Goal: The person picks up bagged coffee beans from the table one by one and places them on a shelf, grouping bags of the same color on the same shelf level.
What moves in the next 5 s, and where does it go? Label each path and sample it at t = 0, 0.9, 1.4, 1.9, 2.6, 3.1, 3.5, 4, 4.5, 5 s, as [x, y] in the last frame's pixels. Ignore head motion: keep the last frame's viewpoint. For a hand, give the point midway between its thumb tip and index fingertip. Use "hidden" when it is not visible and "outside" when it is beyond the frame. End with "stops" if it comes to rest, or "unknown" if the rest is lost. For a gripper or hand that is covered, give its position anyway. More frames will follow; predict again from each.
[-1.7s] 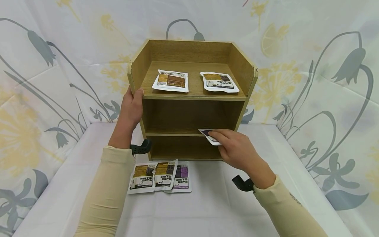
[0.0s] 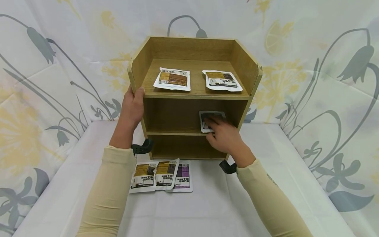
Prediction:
right hand: [209, 126] [208, 122] [207, 127] [200, 136] [192, 149] [187, 158] [185, 166] [182, 174] [179, 177] [176, 181]

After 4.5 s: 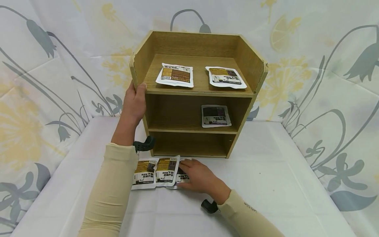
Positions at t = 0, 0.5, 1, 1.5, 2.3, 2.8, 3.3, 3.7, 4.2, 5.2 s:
purple and white coffee bag: [182, 174] [180, 174] [180, 174] [185, 175] [188, 175] [190, 172] [190, 168] [188, 163] [185, 155] [187, 139]
right hand: [180, 174] [177, 178] [178, 179] [185, 179] [190, 176] [192, 171] [192, 167] [193, 162] [193, 155] [197, 140]

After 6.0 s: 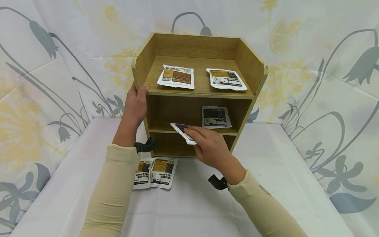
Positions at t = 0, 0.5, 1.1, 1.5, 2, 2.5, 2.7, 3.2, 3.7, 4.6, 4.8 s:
purple and white coffee bag: [185, 133] [184, 132] [182, 128] [181, 125] [179, 121] [177, 117] stops
right hand: [192, 135] [186, 134] [183, 133] [179, 131] [176, 126] [174, 121] [174, 120] [174, 120] [173, 125] [171, 138] [171, 139]

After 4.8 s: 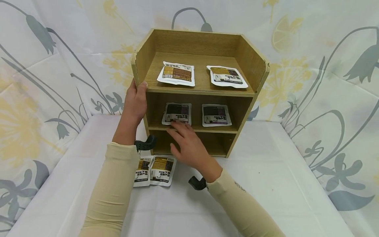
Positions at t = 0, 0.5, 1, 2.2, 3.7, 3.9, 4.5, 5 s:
right hand: [171, 137] [165, 149] [163, 155] [158, 173] [160, 174] [161, 172] [163, 171] [168, 167]

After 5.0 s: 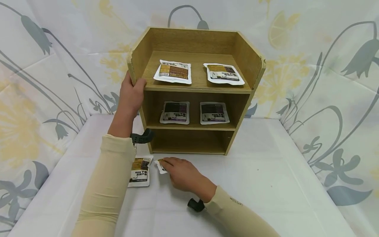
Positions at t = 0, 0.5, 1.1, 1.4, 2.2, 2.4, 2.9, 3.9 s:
yellow and white coffee bag: [166, 166] [170, 163] [178, 160] [182, 156] [197, 151] [200, 150] [205, 150] [206, 143]
right hand: [167, 165] [172, 162] [181, 158] [186, 156] [200, 151] [202, 150] [203, 149] [202, 145]

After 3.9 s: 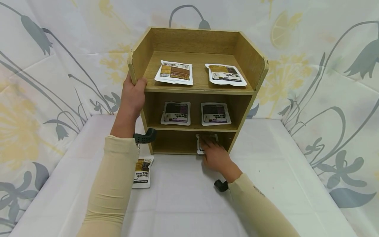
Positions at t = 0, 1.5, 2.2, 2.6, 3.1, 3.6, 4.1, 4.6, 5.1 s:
right hand: [204, 146] [205, 143] [198, 145] [190, 149] [179, 155] [166, 161] [155, 168] [145, 175] [140, 180]

